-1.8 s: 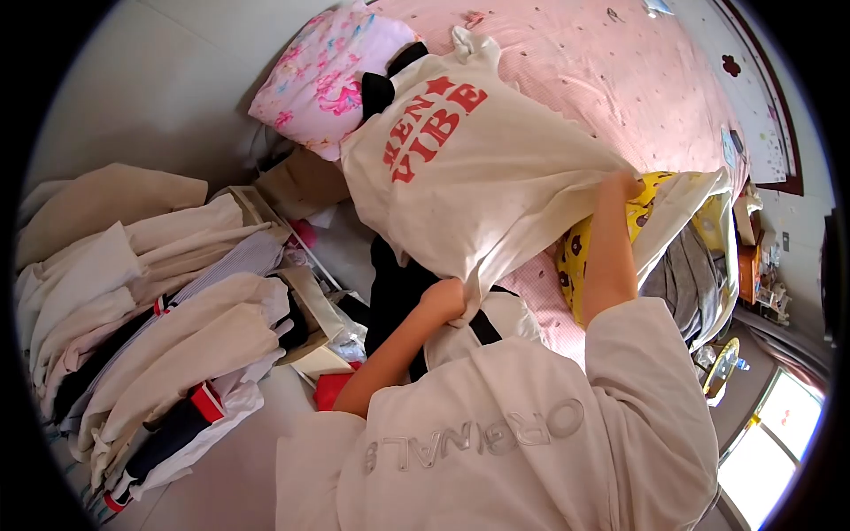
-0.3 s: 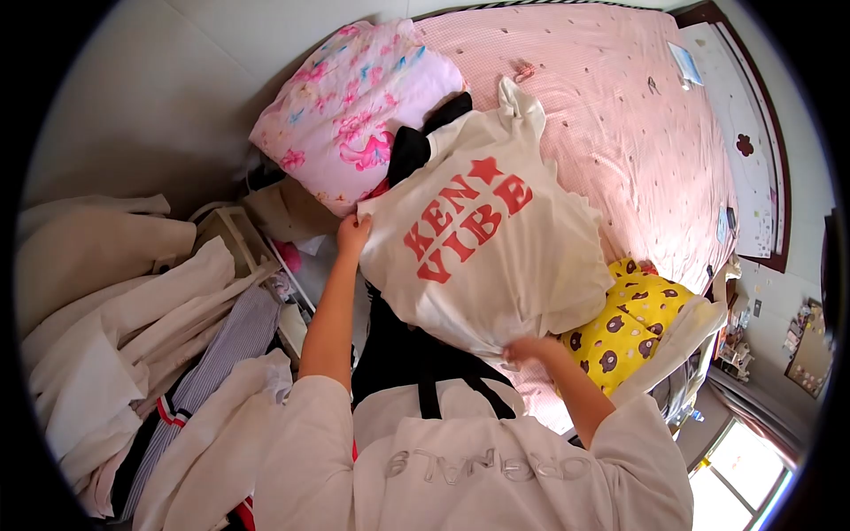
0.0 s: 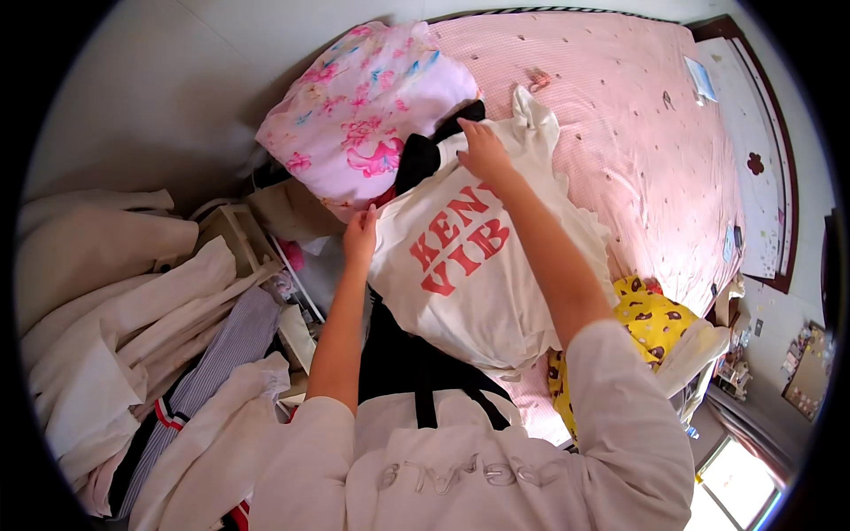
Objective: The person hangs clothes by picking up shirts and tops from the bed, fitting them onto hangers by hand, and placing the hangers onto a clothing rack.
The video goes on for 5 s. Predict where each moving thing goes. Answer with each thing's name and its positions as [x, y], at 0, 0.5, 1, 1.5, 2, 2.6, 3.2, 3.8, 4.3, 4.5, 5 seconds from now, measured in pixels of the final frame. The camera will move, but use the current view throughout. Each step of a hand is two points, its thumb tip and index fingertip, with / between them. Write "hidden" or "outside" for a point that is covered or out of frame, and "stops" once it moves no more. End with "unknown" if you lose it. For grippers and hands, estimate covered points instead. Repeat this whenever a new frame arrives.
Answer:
white T-shirt with red KEN VIBE print: [478, 246] [474, 250] [479, 288] [468, 460] outside outside outside outside outside outside outside
left hand: [373, 208]/[372, 219] [361, 218]/[359, 223] [346, 250]/[343, 249] [271, 434]/[280, 423] outside outside outside outside outside outside outside
right hand: [461, 150]/[460, 121] [468, 160]/[465, 151] [506, 170]/[501, 151] [557, 411]/[495, 408] outside outside outside outside outside outside outside

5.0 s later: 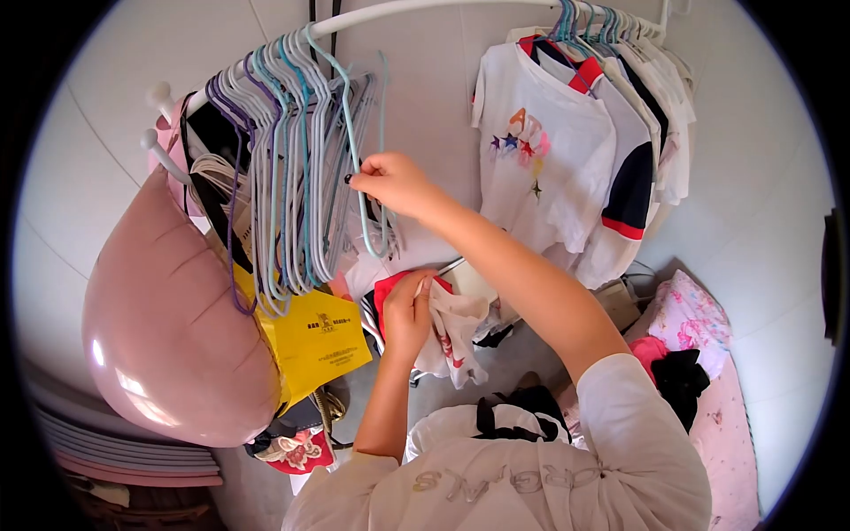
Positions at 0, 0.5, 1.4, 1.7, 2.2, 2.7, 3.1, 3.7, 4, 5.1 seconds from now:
white T-shirt with red KEN VIBE print: [452, 335] [463, 333] [467, 306] [478, 300] [486, 302] [508, 323] [487, 290] [488, 291] [544, 339] [497, 304]
light blue plastic hanger: [356, 146] [402, 133] [562, 254] [602, 298] [596, 311] [563, 301] [611, 301] [600, 304] [538, 313] [543, 257]
left hand: [428, 282]/[430, 274] [437, 290]/[444, 260] [436, 259]/[458, 230] [430, 252]/[450, 223] [440, 259]/[464, 228] [482, 271]/[516, 248] [434, 228]/[452, 201] [435, 237]/[457, 205] [528, 302]/[554, 274] [503, 255]/[497, 244]
right hand: [350, 184]/[362, 189] [403, 144]/[393, 153] [637, 327]/[632, 329] [667, 378]/[663, 374] [676, 369]/[674, 361] [652, 355]/[652, 351] [684, 373]/[679, 372] [681, 372]/[683, 369] [617, 369]/[620, 364] [530, 324]/[544, 310]

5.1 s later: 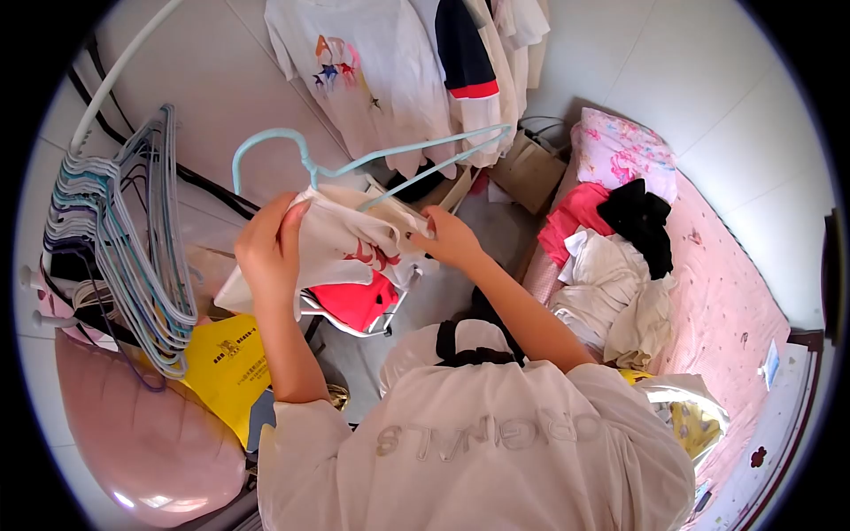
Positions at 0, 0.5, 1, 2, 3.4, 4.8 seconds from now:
white T-shirt with red KEN VIBE print: [352, 246] [402, 257] [430, 253] [445, 262] [466, 243] [412, 186]
light blue plastic hanger: [348, 179] [330, 237] [372, 224] [405, 226] [444, 156] [345, 70]
left hand: [299, 206]/[290, 198] [283, 252]/[277, 243] [335, 241]/[331, 230] [368, 249]/[360, 239] [349, 206]/[339, 206] [361, 231]/[362, 219]
right hand: [415, 239]/[427, 216] [492, 189]/[486, 181] [508, 170]/[501, 162] [506, 200]/[504, 185] [585, 194]/[592, 185] [486, 140]/[498, 153]

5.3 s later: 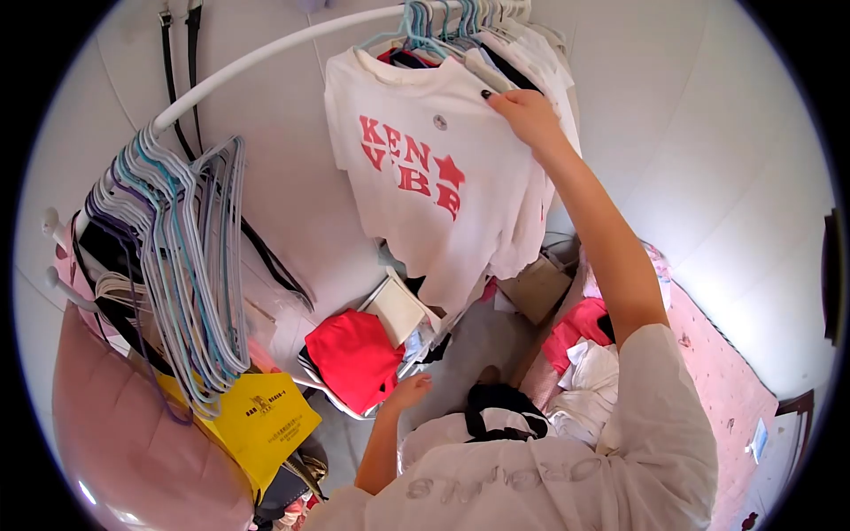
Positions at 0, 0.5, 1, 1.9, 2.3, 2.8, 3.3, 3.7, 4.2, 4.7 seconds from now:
light blue plastic hanger: [409, 46] [396, 60] stops
bunch of pale blue and white hangers: [206, 252] [206, 252] [206, 252] [206, 252] [206, 252] [206, 252] [206, 252] [206, 252] [213, 242] [228, 202]
left hand: [430, 386]/[429, 379] [431, 393]/[430, 388] [441, 396]/[442, 388] [459, 377]/[460, 366] [465, 362]/[465, 347] [269, 413]/[230, 406] [254, 399]/[216, 388] [243, 395]/[213, 381] [230, 359]/[204, 343] [230, 329]/[218, 310]
right hand: [487, 100]/[492, 110] [462, 111]/[471, 92] [516, 393]/[527, 378] [539, 384]/[554, 370] [535, 392]/[548, 377] [403, 370]/[394, 339] [321, 367]/[300, 336] [225, 340]/[200, 333] [240, 339]/[219, 330] [250, 316]/[242, 301]

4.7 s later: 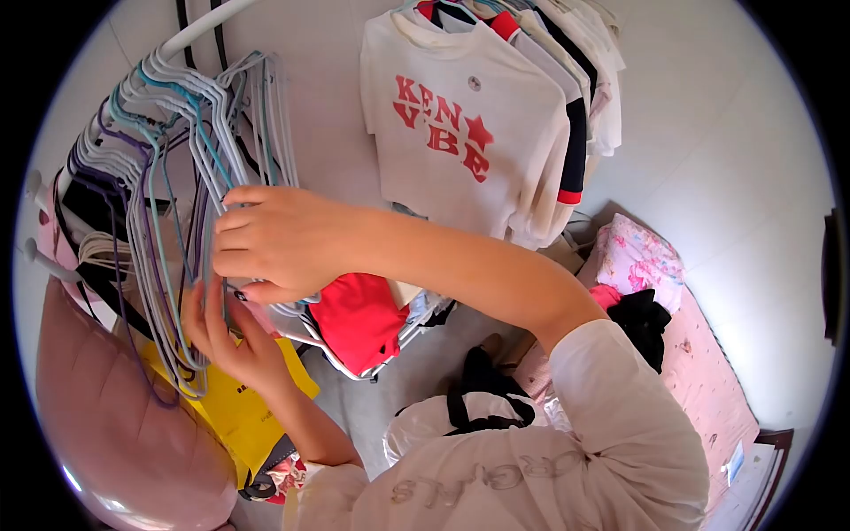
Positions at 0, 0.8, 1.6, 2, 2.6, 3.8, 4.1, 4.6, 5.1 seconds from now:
bunch of pale blue and white hangers: [232, 146] [314, 70] [380, 75] [365, 80] [266, 172] hidden hidden hidden hidden
thin blue wire hanger: hidden [248, 119] [296, 244] [426, 297] [506, 276] [652, 355] [654, 352] [661, 360] [685, 392]
coral pink ruffled top: [604, 297] [604, 297] [604, 297] [604, 297] [604, 297] [604, 297] [604, 297] [601, 311] [694, 305]
left hand: [227, 301]/[213, 279] [268, 193]/[277, 169] [404, 376]/[386, 337] [432, 376]/[432, 359] [496, 344]/[501, 346] [615, 341]/[619, 337] [564, 320]/[555, 304] [581, 321]/[575, 321] [705, 291]/[705, 287]
right hand: [251, 289]/[242, 270] [371, 140]/[349, 90] [431, 118]/[429, 88] [403, 126]/[404, 96] [332, 321]/[349, 222] [634, 359]/[626, 352] [643, 370]/[630, 358] [654, 376]/[635, 365] [669, 408]/[662, 388]

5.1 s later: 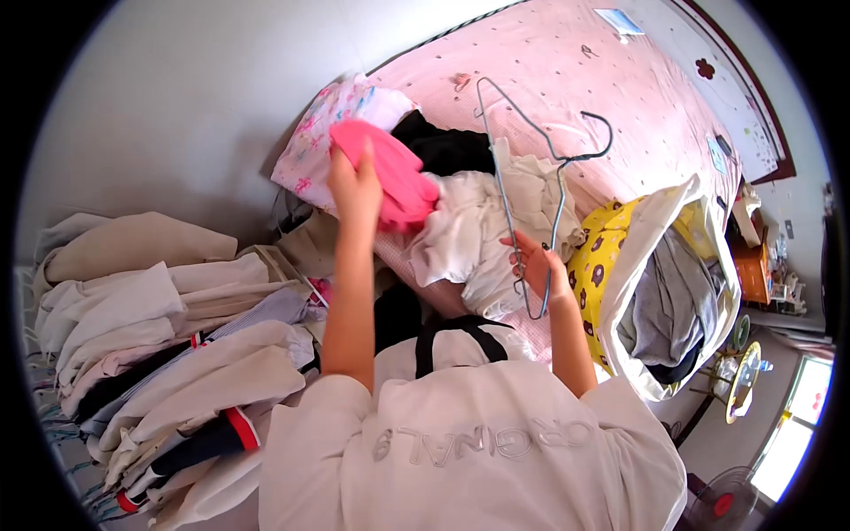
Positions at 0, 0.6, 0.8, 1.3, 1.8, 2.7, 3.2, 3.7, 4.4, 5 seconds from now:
thin blue wire hanger: [534, 192] [603, 199] [542, 200] [480, 191] [451, 193] [444, 189] [454, 219] [452, 214] [410, 221] [381, 262]
coral pink ruffled top: [388, 175] [471, 234] [461, 233] [442, 220] [419, 227] [404, 231] [376, 253] [359, 265] [312, 334] [304, 302]
left hand: [367, 144]/[360, 135] [483, 327]/[489, 315] [441, 282]/[425, 262] [436, 254]/[420, 246] [391, 269]/[382, 262] [346, 224]/[345, 224] [303, 196]/[295, 189] [283, 204]/[276, 198] [241, 249]/[231, 234] [215, 253]/[206, 237]
right hand: [549, 250]/[513, 232] [599, 268]/[572, 232] [552, 256]/[535, 243] [503, 245]/[498, 233] [484, 243]/[476, 230] [519, 213]/[521, 209] [549, 231]/[550, 223] [557, 238]/[557, 230] [501, 242]/[499, 244] [463, 292]/[459, 296]

